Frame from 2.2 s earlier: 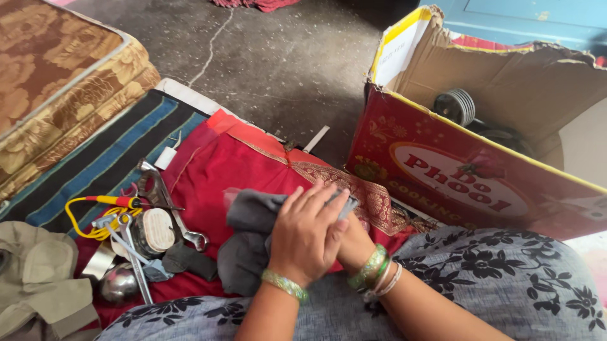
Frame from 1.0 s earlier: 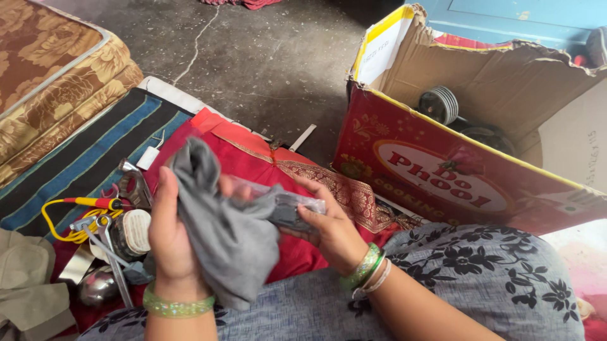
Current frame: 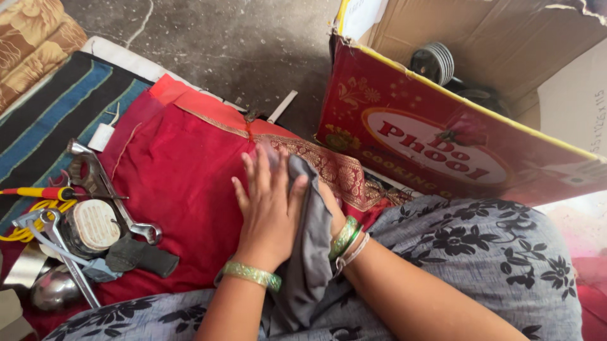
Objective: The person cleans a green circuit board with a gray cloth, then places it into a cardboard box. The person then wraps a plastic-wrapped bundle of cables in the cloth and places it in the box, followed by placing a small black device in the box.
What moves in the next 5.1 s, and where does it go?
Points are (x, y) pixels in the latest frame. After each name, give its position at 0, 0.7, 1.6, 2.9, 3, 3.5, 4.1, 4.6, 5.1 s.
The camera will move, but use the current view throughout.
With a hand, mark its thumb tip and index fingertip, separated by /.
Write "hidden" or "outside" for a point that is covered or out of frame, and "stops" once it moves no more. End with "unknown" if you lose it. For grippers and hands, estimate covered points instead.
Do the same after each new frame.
gray cloth: (308, 251) (289, 267) (314, 288) (332, 288) (318, 277) (314, 270) (296, 266) (238, 253) (235, 236)
clear plastic-wrapped dark bundle: (270, 156) (258, 143) (277, 183) (268, 169) (272, 169) (289, 166) (320, 161) (246, 190) (218, 202)
left hand: (297, 180)/(278, 150) (302, 184)/(281, 141) (290, 201)/(263, 164) (319, 205)/(298, 167) (291, 184)/(271, 153) (276, 173)/(280, 150) (287, 193)/(282, 195) (142, 154)/(143, 186) (330, 200)/(306, 144)
right hand: (303, 179)/(282, 171) (295, 180)/(269, 172) (293, 181)/(258, 181) (314, 162)/(269, 164) (301, 178)/(263, 171) (302, 171)/(287, 143) (335, 133)/(339, 123) (290, 186)/(274, 173) (292, 197)/(279, 188)

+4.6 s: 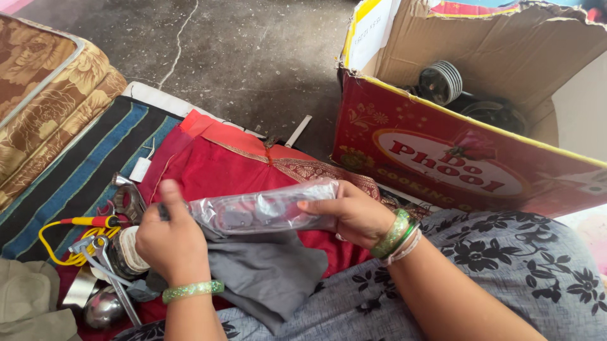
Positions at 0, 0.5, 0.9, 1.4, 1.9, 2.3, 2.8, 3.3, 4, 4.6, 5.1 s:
gray cloth: (261, 270) (257, 253) (287, 266) (277, 262) hidden hidden hidden hidden (299, 239) (249, 270) outside
clear plastic-wrapped dark bundle: (266, 210) (241, 222) (299, 206) (327, 173) (555, 97) (604, 59) (510, 126) (504, 133) hidden hidden hidden
left hand: (175, 182)/(176, 210) (341, 217)/(318, 167) (289, 194)/(277, 173) (226, 186)/(225, 198) (463, 111)/(455, 37) (525, 74)/(517, 67) (492, 113)/(491, 111) (499, 103)/(507, 103) (286, 157)/(284, 152) (217, 236)/(203, 218) outside
right hand: (306, 205)/(291, 193) (310, 215)/(297, 207) (317, 191)/(297, 195) (394, 141)/(358, 148) outside/(571, 79) outside outside outside (594, 75)/(582, 52) (286, 245)/(281, 233) (195, 275)/(188, 264)

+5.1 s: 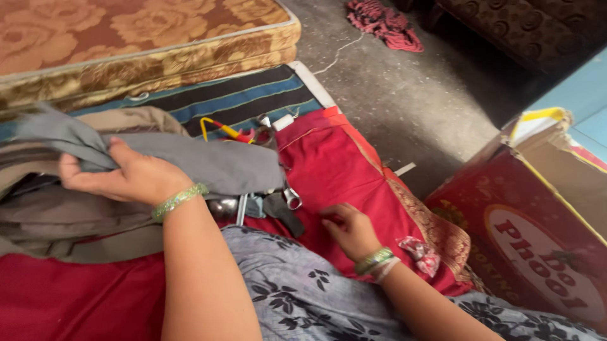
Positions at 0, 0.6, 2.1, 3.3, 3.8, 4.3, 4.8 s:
gray cloth: (175, 156) (166, 155) (359, 244) (345, 252) (434, 238) (447, 246) outside
small black device: (283, 213) (311, 220) hidden (406, 247) (453, 239) (495, 231) outside
left hand: (113, 143)/(71, 147) (132, 130)/(102, 126) (444, 235)/(431, 236) (398, 230)/(396, 227) (454, 238)/(455, 238) (454, 237)/(433, 243) outside
right hand: (327, 224)/(324, 212) (314, 237)/(311, 217) (395, 270)/(401, 270) (424, 250)/(400, 238) (449, 230)/(439, 218) (537, 231)/(512, 219) outside

